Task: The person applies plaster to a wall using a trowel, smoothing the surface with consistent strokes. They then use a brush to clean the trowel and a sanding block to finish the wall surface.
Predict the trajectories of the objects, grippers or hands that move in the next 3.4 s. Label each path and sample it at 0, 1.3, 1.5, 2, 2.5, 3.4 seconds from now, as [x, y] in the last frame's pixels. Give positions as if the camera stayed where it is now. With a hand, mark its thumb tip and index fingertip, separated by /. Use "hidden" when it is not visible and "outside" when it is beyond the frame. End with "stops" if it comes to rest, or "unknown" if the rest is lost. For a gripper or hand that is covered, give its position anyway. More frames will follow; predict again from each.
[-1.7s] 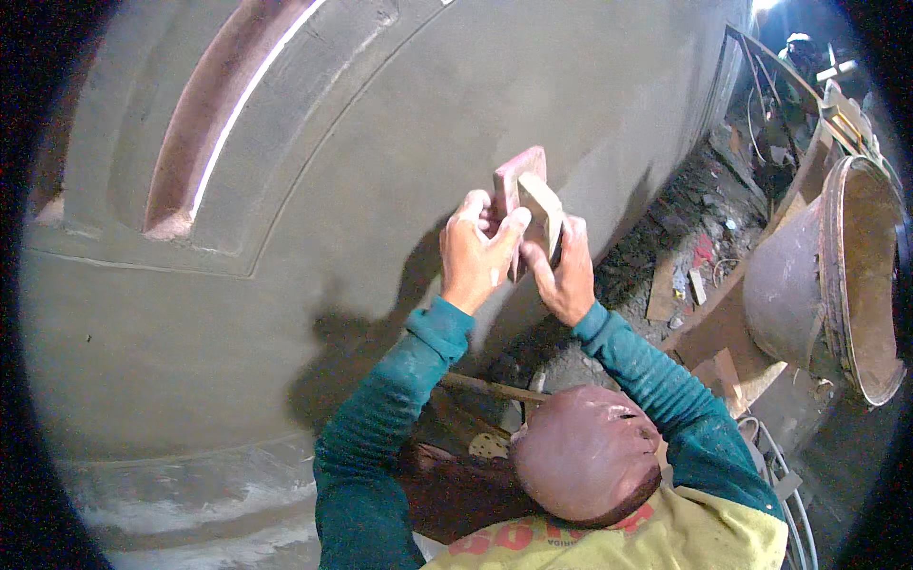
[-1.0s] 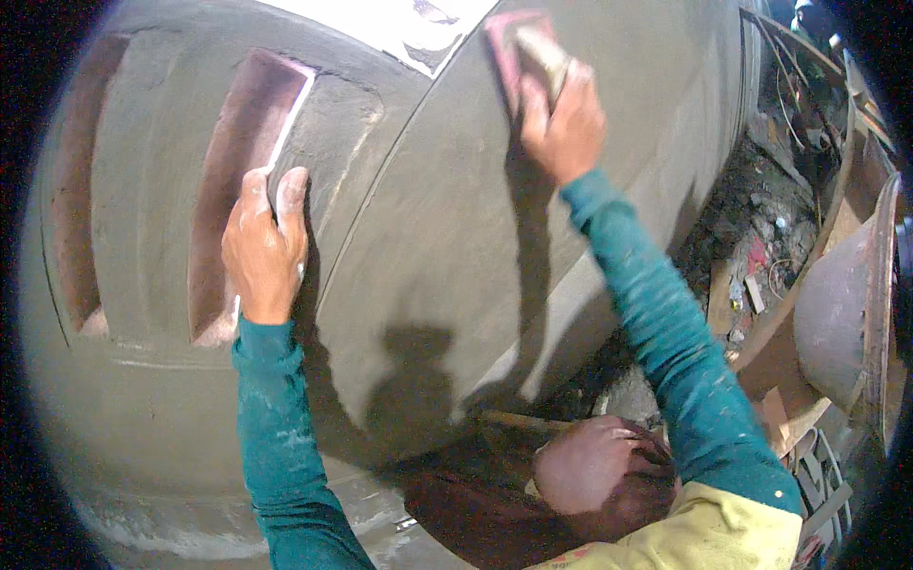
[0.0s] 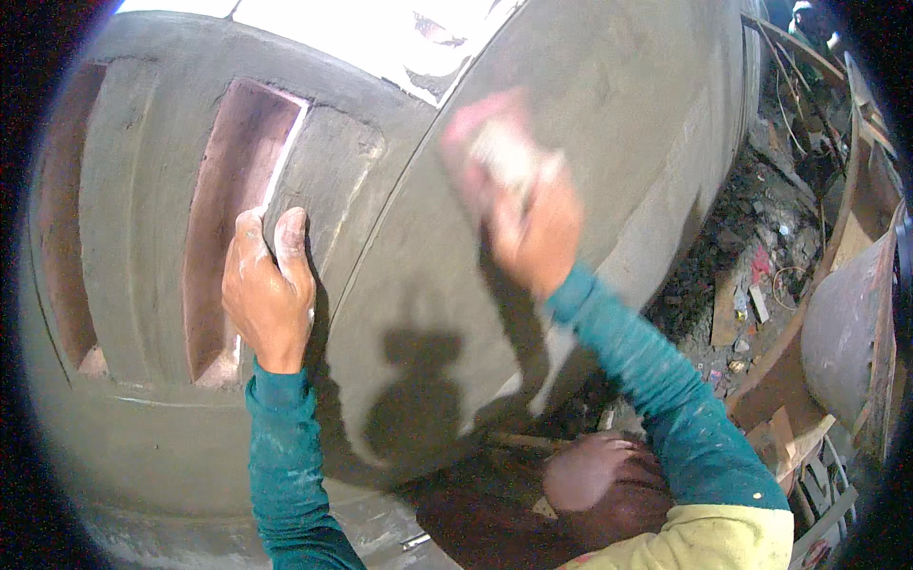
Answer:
pink plastering float with wooden handle: [492, 152] [527, 272] [503, 246] [602, 245] [626, 204] [655, 188]
left hand: [293, 228]/[264, 228] [269, 210]/[261, 204] [271, 221]/[262, 214] [255, 234]/[239, 225] [243, 249]/[223, 238] [243, 238]/[225, 232]
right hand: [513, 198]/[533, 168] [541, 264]/[557, 246] [515, 282]/[532, 257] [606, 238]/[618, 228] [624, 207]/[645, 189] [660, 178]/[672, 170]

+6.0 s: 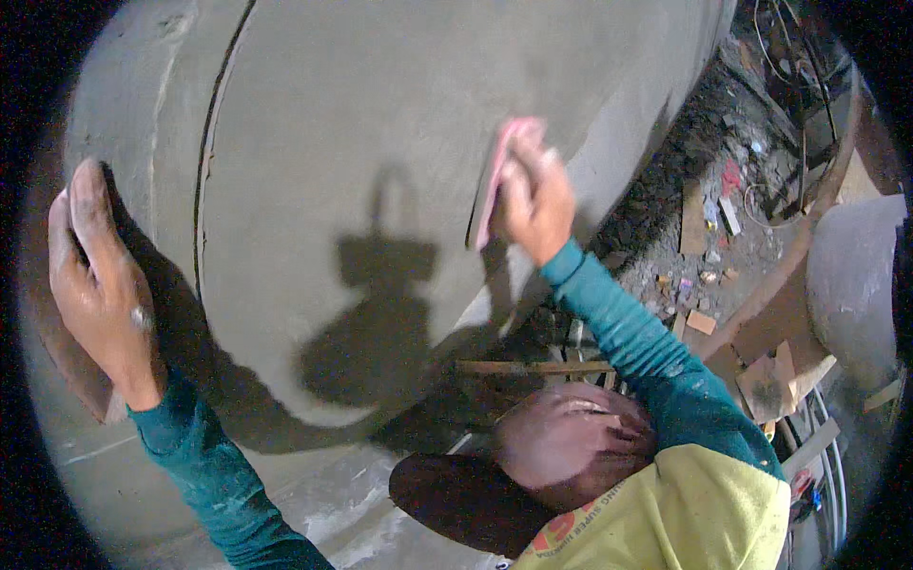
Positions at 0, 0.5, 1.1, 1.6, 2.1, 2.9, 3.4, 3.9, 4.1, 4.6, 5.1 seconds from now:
pink plastering float with wooden handle: [501, 175] [409, 133] [582, 23] [608, 57] [582, 31] outside outside outside outside outside outside
left hand: [76, 188]/[79, 167] [83, 181]/[88, 180] [77, 190]/[78, 197] [76, 208]/[68, 222] [69, 256]/[67, 268] [86, 268]/[70, 254] [95, 305]/[78, 293] [92, 303]/[73, 286] [96, 303]/[85, 289] [97, 264]/[82, 253] [100, 274]/[89, 262]
right hand: [511, 144]/[520, 104] [450, 138]/[434, 89] [595, 13]/outside [613, 41]/[620, 31] [609, 18]/[618, 1] outside outside outside outside outside outside

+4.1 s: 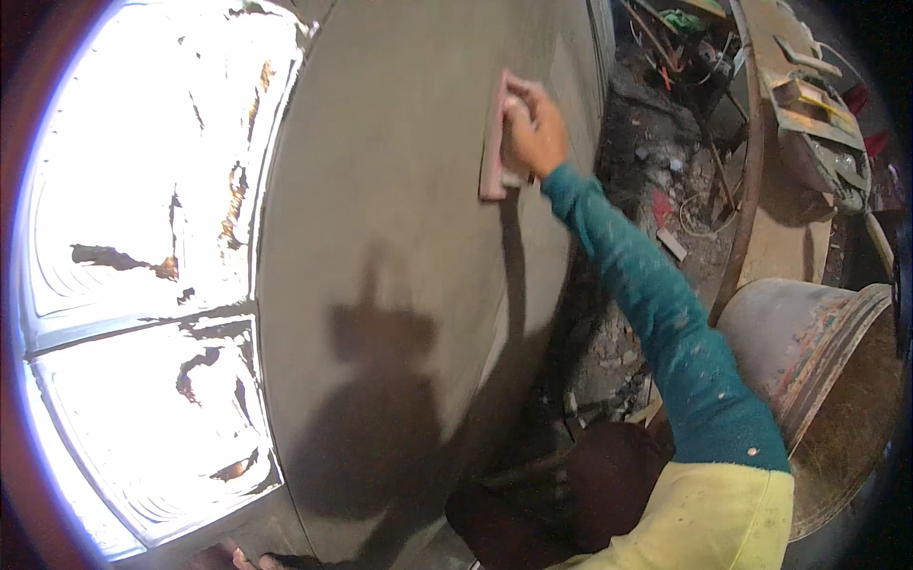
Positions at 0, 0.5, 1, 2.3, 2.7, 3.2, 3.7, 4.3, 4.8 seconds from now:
pink plastering float with wooden handle: [501, 137] [542, 109] [504, 75] [520, 16] [461, 7] [467, 5] [390, 109] [473, 31] [437, 138]
right hand: [518, 80]/[517, 60] [544, 77]/[545, 63] [519, 48]/[516, 32] [510, 1]/outside outside outside [421, 33]/[408, 2] [467, 16]/outside [467, 53]/[464, 25]

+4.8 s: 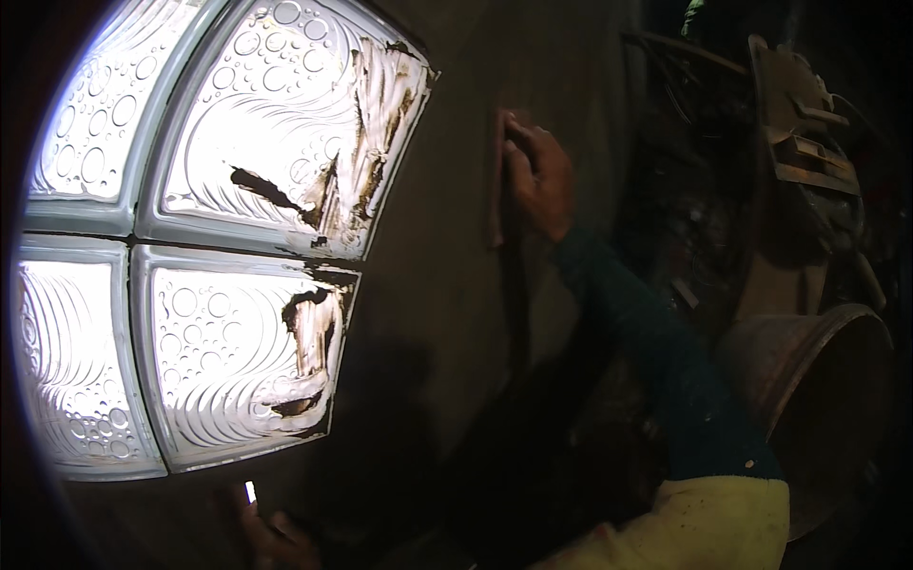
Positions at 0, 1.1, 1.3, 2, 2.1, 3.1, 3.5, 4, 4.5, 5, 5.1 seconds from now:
pink plastering float with wooden handle: [501, 177] [516, 93] [475, 168] [439, 290] [471, 242] [477, 224] [455, 280] [431, 260] [447, 306] [391, 339] [389, 404]
left hand: [265, 508]/[246, 497] [269, 510]/[246, 502] [272, 511]/[250, 501] [279, 509]/[256, 498] [281, 512]/[258, 502] [268, 506]/[245, 497] [269, 506]/[246, 495] [276, 504]/[255, 492] [274, 495]/[254, 486] [276, 481]/[248, 473] [279, 475]/[252, 467]
right hand: [533, 110]/[532, 86] [519, 68]/[514, 45] [489, 154]/[481, 126] [456, 271]/[443, 243] [464, 233]/[463, 197] [503, 194]/[490, 160] [464, 289]/[442, 256] [453, 296]/[421, 268] [454, 317]/[433, 296] [404, 349]/[389, 321] [409, 393]/[389, 375]

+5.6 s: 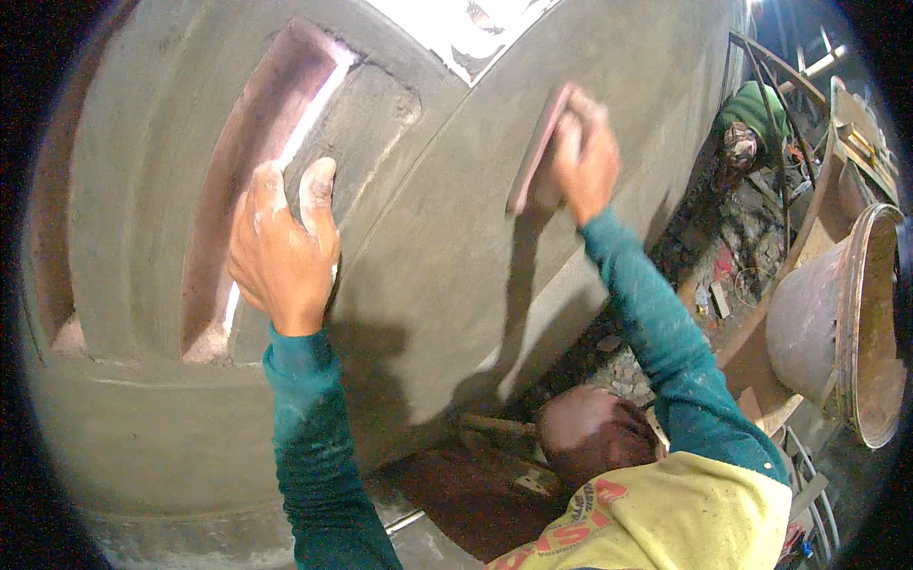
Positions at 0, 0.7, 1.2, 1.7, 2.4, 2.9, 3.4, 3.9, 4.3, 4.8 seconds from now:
pink plastering float with wooden handle: [544, 148] [525, 135] [505, 184] [579, 147] [602, 111] [645, 100] [616, 136] [619, 120] [643, 119] [601, 171]
left hand: [325, 168]/[273, 169] [331, 165]/[277, 168] [329, 165]/[273, 166] [324, 167]/[271, 169] [306, 166]/[267, 170] [299, 169]/[263, 172] [282, 187]/[250, 192] [259, 204]/[235, 209] [260, 202]/[238, 205] [266, 201]/[238, 201]
right hand: [545, 141]/[539, 110] [530, 150]/[522, 120] [524, 191]/[508, 163] [595, 130]/[600, 109] [627, 94]/[629, 78] [653, 79]/[656, 66] [641, 103]/[644, 91] [639, 104]/[642, 93] [653, 105]/[657, 94] [610, 153]/[614, 137]

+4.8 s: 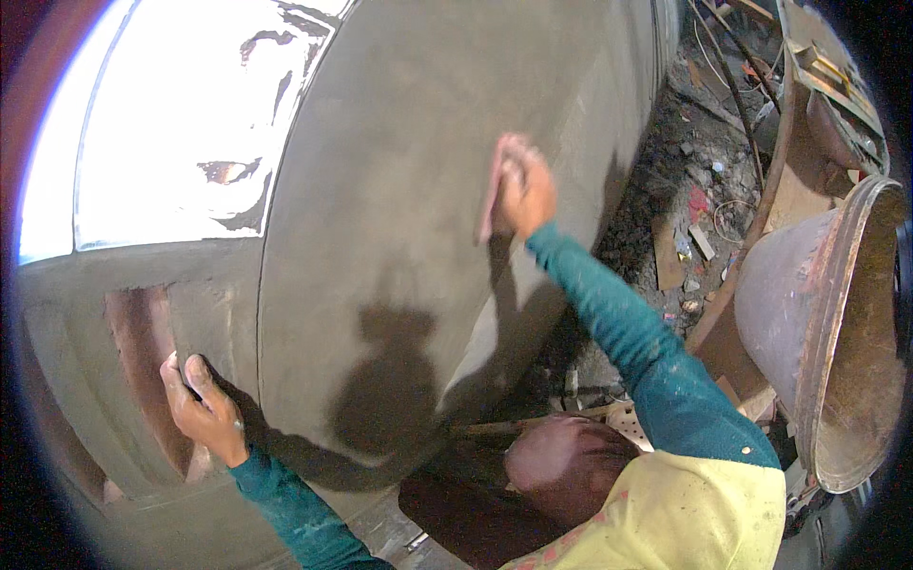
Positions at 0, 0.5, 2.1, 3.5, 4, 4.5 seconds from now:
pink plastering float with wooden handle: [496, 185] [477, 155] [554, 149] [586, 100] [566, 52] [612, 44]
left hand: [187, 361]/[174, 357] [190, 359]/[174, 356] [179, 384]/[161, 378] [190, 411]/[171, 401] [189, 428]/[171, 419] [189, 406]/[171, 396]
right hand: [501, 162]/[503, 140] [479, 160]/[482, 132] [564, 124]/[565, 110] [584, 72]/[585, 62] [582, 27]/[584, 15] [608, 25]/[610, 17]

